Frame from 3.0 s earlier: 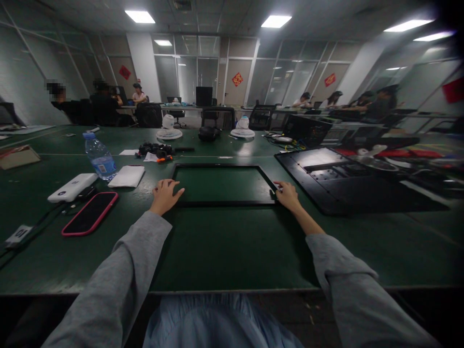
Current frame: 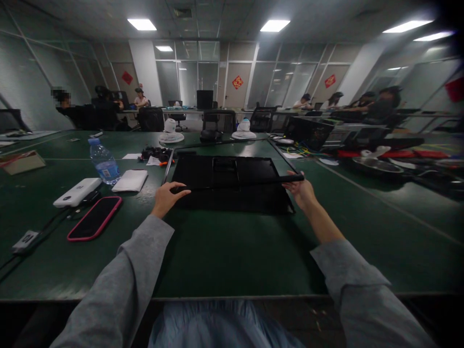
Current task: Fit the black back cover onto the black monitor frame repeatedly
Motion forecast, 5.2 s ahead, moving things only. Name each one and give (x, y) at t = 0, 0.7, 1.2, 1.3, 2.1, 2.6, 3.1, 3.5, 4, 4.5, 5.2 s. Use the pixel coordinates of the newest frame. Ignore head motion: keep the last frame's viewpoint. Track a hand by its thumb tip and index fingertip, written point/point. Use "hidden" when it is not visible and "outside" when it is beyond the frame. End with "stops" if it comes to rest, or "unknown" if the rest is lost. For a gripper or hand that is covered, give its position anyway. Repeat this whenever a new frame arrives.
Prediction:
black rectangular monitor frame: (227, 162) (227, 178) stops
left hand: (189, 190)/(184, 187) (192, 204)/(187, 200) (174, 187)/(168, 180) (171, 187)/(166, 183) (173, 187)/(173, 189) (173, 187)/(172, 188) (171, 188)/(169, 188) stops
right hand: (299, 171)/(287, 175) (285, 189)/(283, 184) (283, 193)/(282, 187) (283, 192)/(282, 186) (282, 190)/(281, 184) stops

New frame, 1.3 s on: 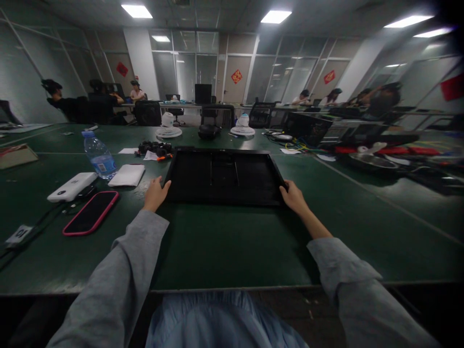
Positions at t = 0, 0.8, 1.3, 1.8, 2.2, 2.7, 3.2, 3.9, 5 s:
left hand: (169, 181)/(164, 177) (171, 181)/(171, 184) (171, 182)/(169, 183) stops
right hand: (281, 187)/(280, 181) (279, 185)/(279, 179) (280, 185)/(280, 179) (281, 185)/(281, 179) (281, 185)/(282, 179) (283, 184)/(283, 179) (282, 186)/(282, 179) (282, 186)/(283, 179) (233, 185)/(234, 168)

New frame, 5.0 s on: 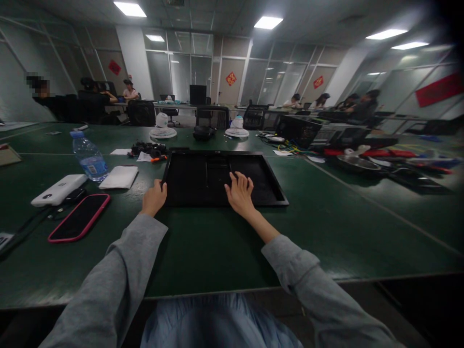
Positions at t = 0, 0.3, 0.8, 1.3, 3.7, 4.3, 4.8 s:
black rectangular monitor frame: (221, 178) (221, 179) (220, 178) (220, 178) (265, 149) (230, 161) (219, 176)
black monitor back cover: (221, 179) (221, 179) (221, 179) (219, 179) (343, 181) stops
left hand: (165, 185)/(161, 183) (165, 185)/(161, 183) (165, 185)/(161, 183) (158, 181)/(156, 179) (157, 180)/(155, 176) (167, 180)/(158, 169) (162, 183)/(162, 182)
right hand: (227, 187)/(229, 170) (224, 189)/(221, 173) (246, 185)/(248, 172) (269, 185)/(270, 178) (295, 174)/(311, 156) (289, 174)/(301, 162) (271, 186)/(273, 177)

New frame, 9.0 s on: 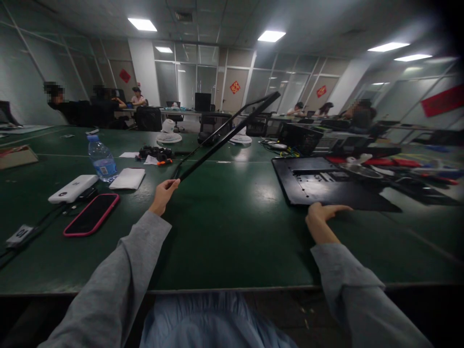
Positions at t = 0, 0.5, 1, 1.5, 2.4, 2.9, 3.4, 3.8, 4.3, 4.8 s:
black rectangular monitor frame: (221, 137) (220, 132) (231, 154) (230, 174) (231, 179) (224, 181) stops
black monitor back cover: (326, 183) (249, 175) (234, 179) (234, 179) (231, 180) (225, 182) stops
left hand: (180, 180)/(178, 183) (178, 178)/(175, 182) (186, 185)/(181, 184) (196, 195)/(192, 192) (197, 197)/(194, 198) (179, 185)/(175, 181) (172, 184)/(171, 187) (170, 184)/(169, 186) (170, 185)/(168, 186) (171, 183)/(166, 178)
right hand: (317, 206)/(348, 210) (277, 193)/(287, 183) unknown

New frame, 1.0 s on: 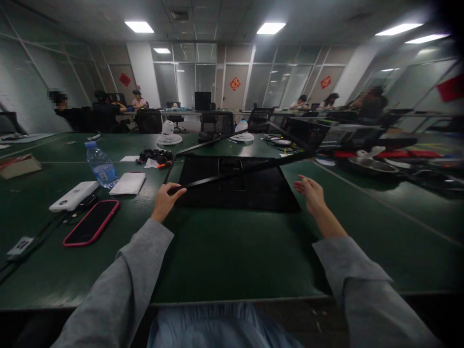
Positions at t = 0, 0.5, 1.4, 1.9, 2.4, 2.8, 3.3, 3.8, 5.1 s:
black rectangular monitor frame: (232, 155) (232, 175) (232, 180) (226, 182) stops
black monitor back cover: (236, 182) (236, 182) (233, 182) (226, 183) stops
left hand: (185, 189)/(181, 188) (196, 199)/(193, 195) (198, 201)/(195, 202) (179, 189)/(175, 184) (172, 188)/(172, 191) (170, 188)/(170, 189) (170, 189)/(168, 190) (171, 187)/(166, 182) (181, 186)/(181, 191)

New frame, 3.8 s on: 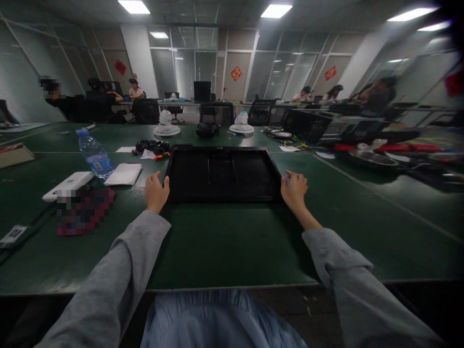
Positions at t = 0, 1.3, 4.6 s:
black rectangular monitor frame: (223, 174) (223, 174) (260, 145)
left hand: (168, 178)/(162, 173) (177, 177)/(177, 181) (154, 174)/(152, 174)
right hand: (282, 178)/(284, 173) (267, 178)/(270, 171) (297, 168)/(317, 154)

